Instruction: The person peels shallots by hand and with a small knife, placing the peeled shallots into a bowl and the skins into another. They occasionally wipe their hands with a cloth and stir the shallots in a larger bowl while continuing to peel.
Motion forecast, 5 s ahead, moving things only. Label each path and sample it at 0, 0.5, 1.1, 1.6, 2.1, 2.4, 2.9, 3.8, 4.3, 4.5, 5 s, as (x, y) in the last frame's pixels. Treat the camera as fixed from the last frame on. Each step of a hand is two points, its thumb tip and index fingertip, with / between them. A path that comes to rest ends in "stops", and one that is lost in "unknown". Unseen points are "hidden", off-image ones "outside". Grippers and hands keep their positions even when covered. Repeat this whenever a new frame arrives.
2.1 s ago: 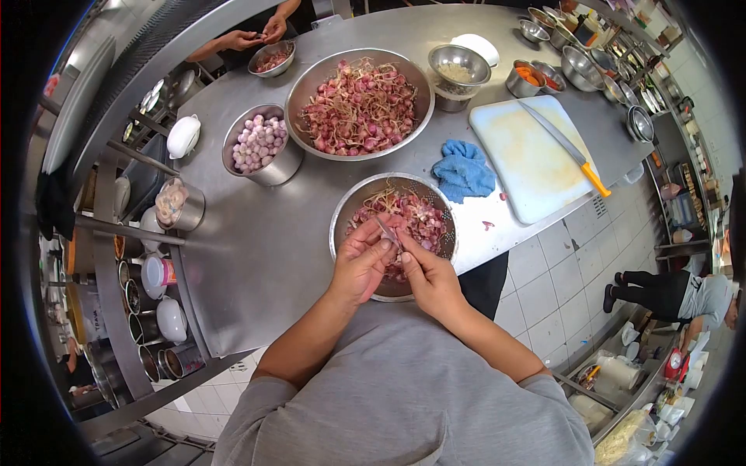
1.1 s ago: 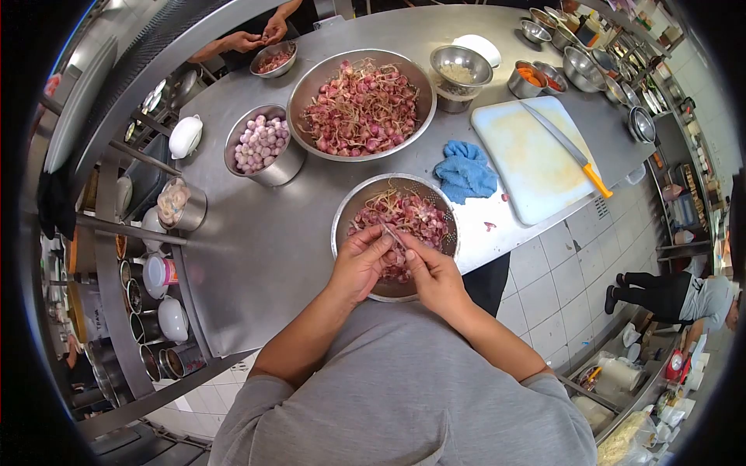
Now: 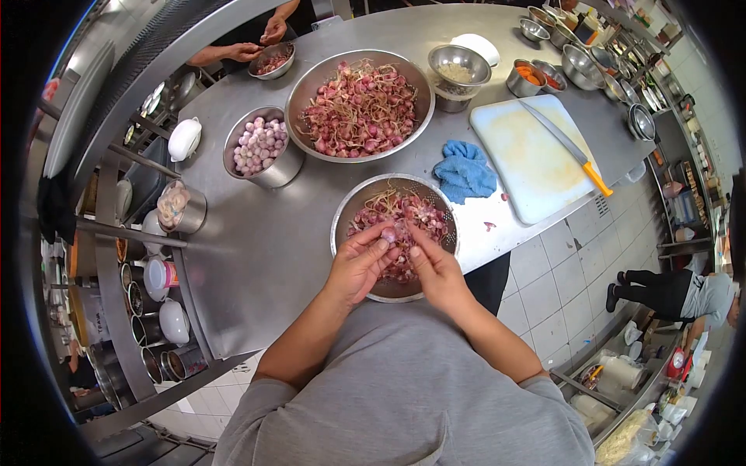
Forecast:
small paring knife: (409, 234) (406, 236) (403, 238) (409, 257) (422, 248) (425, 241) (428, 239) (421, 249) (425, 248) (430, 243) (427, 241)
shallot: (388, 234) (392, 241) (389, 237) (259, 141) hidden hidden hidden hidden hidden hidden hidden
left hand: (382, 241)/(390, 226) (388, 242)/(392, 226) (384, 241)/(390, 229) (261, 143)/(258, 134) (371, 129)/(368, 125) (385, 123)/(383, 118) (368, 116)/(359, 99) (346, 131)/(342, 128) (359, 152)/(356, 145) (356, 142)/(360, 135) (364, 122)/(370, 110)
right hand: (415, 248)/(409, 226) (411, 250)/(402, 233) (411, 253)/(406, 233) (411, 265)/(410, 242) (430, 268)/(439, 242) (430, 270)/(431, 238) (427, 268)/(442, 242) (432, 285)/(431, 249) (434, 282)/(434, 245) (434, 284)/(442, 244) (434, 285)/(441, 243)

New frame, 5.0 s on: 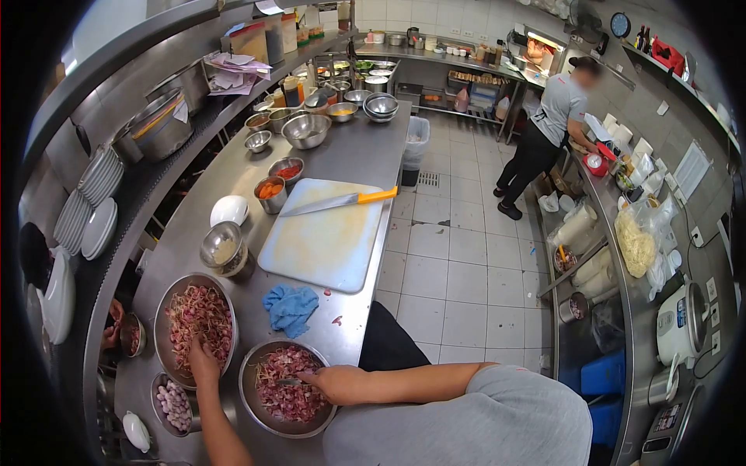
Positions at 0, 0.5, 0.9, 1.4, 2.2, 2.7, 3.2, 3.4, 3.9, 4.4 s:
small paring knife: (294, 381) (295, 382) (294, 381) (293, 383) (294, 382) (294, 382) (292, 377) (293, 375) (277, 380) (268, 403)
shallot: hidden hidden hidden hidden hidden (195, 345) (226, 378) (243, 392) (253, 395) (262, 403)
left hand: (203, 345)/(199, 334) (219, 372)/(209, 369) (217, 369)/(213, 361) (203, 348)/(193, 345) (194, 350)/(190, 341) (200, 347)/(199, 345) (235, 379)/(228, 369) (250, 395)/(241, 385) (251, 401)/(250, 393) (259, 404)/(258, 395)
right hand: (327, 398)/(303, 373) (325, 397)/(301, 375) (324, 398)/(300, 374) (316, 394)/(301, 378) (317, 392)/(301, 377) (321, 395)/(302, 376) (316, 387)/(301, 372) (316, 387)/(300, 370) (301, 387)/(284, 374) (295, 407)/(275, 399)

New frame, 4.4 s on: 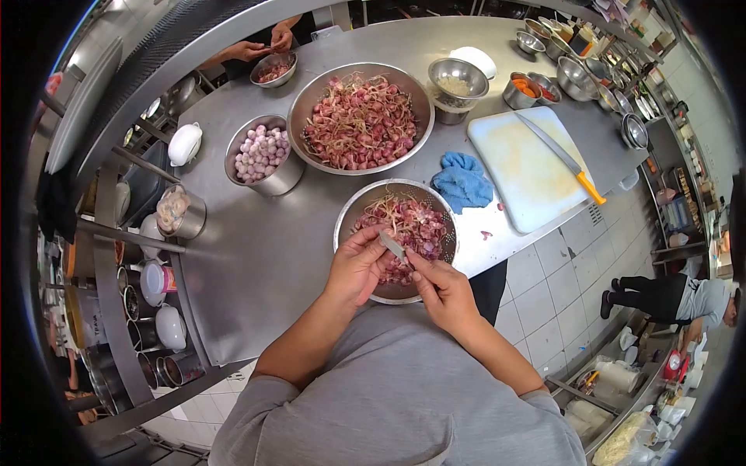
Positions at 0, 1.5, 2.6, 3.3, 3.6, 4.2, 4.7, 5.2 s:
small paring knife: (396, 249) (392, 249) (417, 242) (405, 245) (403, 258) (409, 241) (410, 248) (411, 254)
shallot: (382, 240) (383, 236) (393, 247) (385, 240) (394, 254) (391, 249) (397, 247) (399, 250)
left hand: (381, 238)/(386, 228) (377, 239)/(381, 223) (390, 253)/(394, 238) (387, 248)/(391, 232) (395, 263)/(399, 246) (393, 260)/(397, 237) stops
right hand: (418, 277)/(410, 253) (415, 274)/(409, 253) (426, 254)/(426, 231) (419, 265)/(407, 241) (411, 271)/(401, 243) (419, 259)/(408, 245) (418, 262)/(410, 240) (415, 266)/(408, 241)

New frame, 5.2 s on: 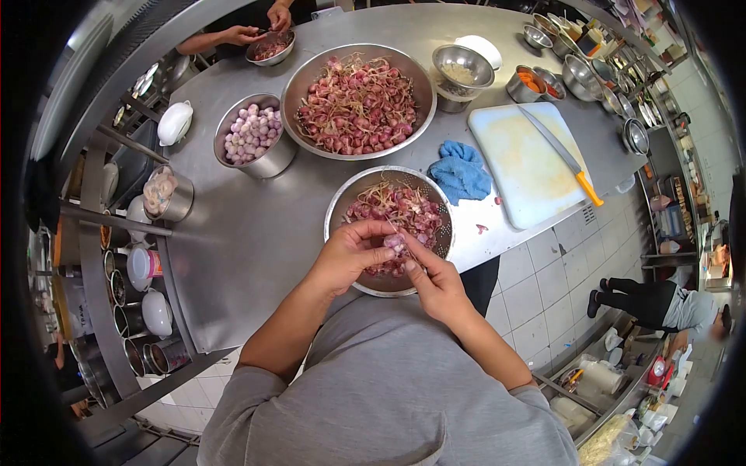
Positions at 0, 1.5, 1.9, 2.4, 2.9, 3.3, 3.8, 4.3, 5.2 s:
small paring knife: (407, 248) (386, 252) (382, 244) (390, 238) (412, 233) (404, 237) (396, 243) (400, 240) (417, 231)
shallot: (394, 243) (378, 241) (376, 240) (384, 238) stops
left hand: (392, 251)/(396, 230) (383, 252)/(377, 229) (381, 252)/(377, 234) (384, 247)/(382, 226) (386, 239)/(393, 223) (386, 238)/(392, 225) (383, 235)/(390, 222) (382, 240)/(388, 225) (389, 246)/(391, 221)
right hand: (410, 262)/(404, 234) (401, 271)/(394, 238) (398, 264)/(389, 241) (403, 260)/(398, 232) (418, 248)/(413, 224) (414, 253)/(405, 232) (406, 262)/(401, 237) (411, 259)/(401, 241) (425, 246)/(417, 226)

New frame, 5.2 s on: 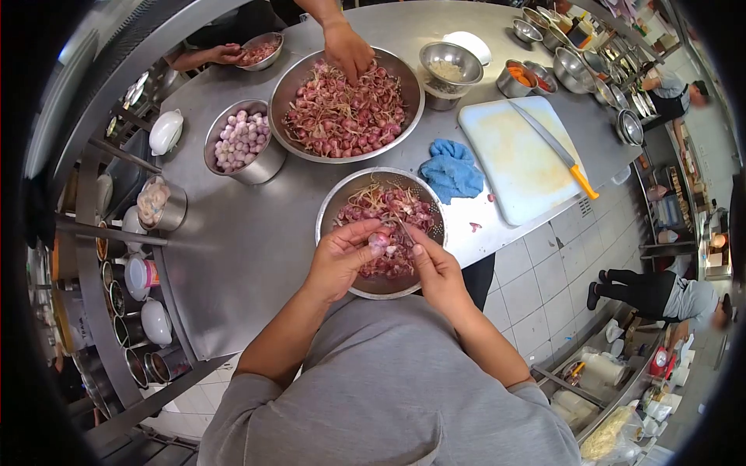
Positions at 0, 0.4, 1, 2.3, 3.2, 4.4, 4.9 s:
small paring knife: (407, 233) (398, 240) (409, 232) (421, 238) (430, 225) (425, 230) (432, 229)
shallot: (379, 241) (381, 245) (357, 222) hidden hidden hidden hidden
left hand: (379, 249)/(380, 224) (383, 255)/(381, 224) (346, 221)/(362, 210) (349, 106)/(354, 101) (361, 115)/(362, 99) (340, 106)/(329, 104) (336, 152)/(340, 147)
right hand: (415, 248)/(407, 227) (408, 257)/(400, 234) (422, 245)/(418, 230) (428, 261)/(429, 238) (442, 256)/(442, 234) stops

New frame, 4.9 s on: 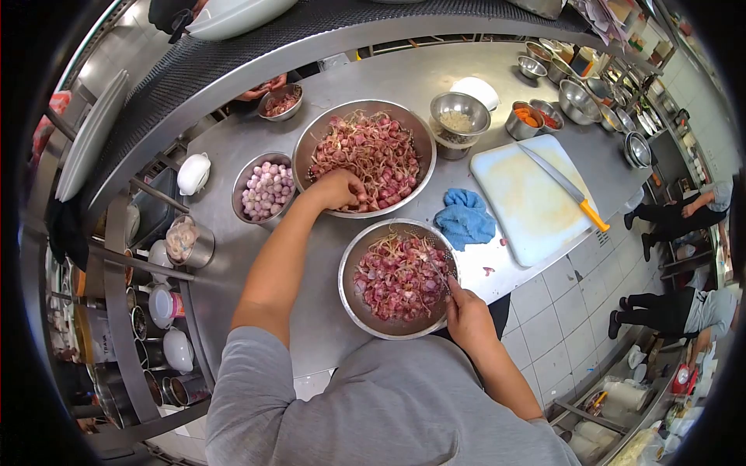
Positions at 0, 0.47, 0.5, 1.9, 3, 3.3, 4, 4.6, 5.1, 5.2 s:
small paring knife: (444, 276) (443, 278) (443, 278) (431, 272) (430, 268) (426, 276) (402, 283) (425, 272) (417, 277) (408, 281)
shallot: hidden hidden hidden (387, 256) (422, 282) (404, 272) (397, 271) (413, 280) (404, 272) (405, 274)
left hand: (356, 206)/(359, 201) (368, 197)/(371, 188) (368, 193)/(372, 185) (386, 258)/(385, 246) (418, 290)/(419, 277) (402, 277)/(404, 260) (394, 277)/(399, 262) (408, 282)/(413, 271) (401, 277)/(404, 266) (399, 276)/(403, 266)
right hand: (450, 300)/(451, 280) (449, 302)/(451, 281) (450, 302)/(451, 281) (436, 294)/(438, 272) (439, 284)/(428, 272) (439, 290)/(434, 272) (418, 307)/(414, 282) (431, 290)/(425, 271) (424, 298)/(422, 274) (422, 301)/(420, 275)

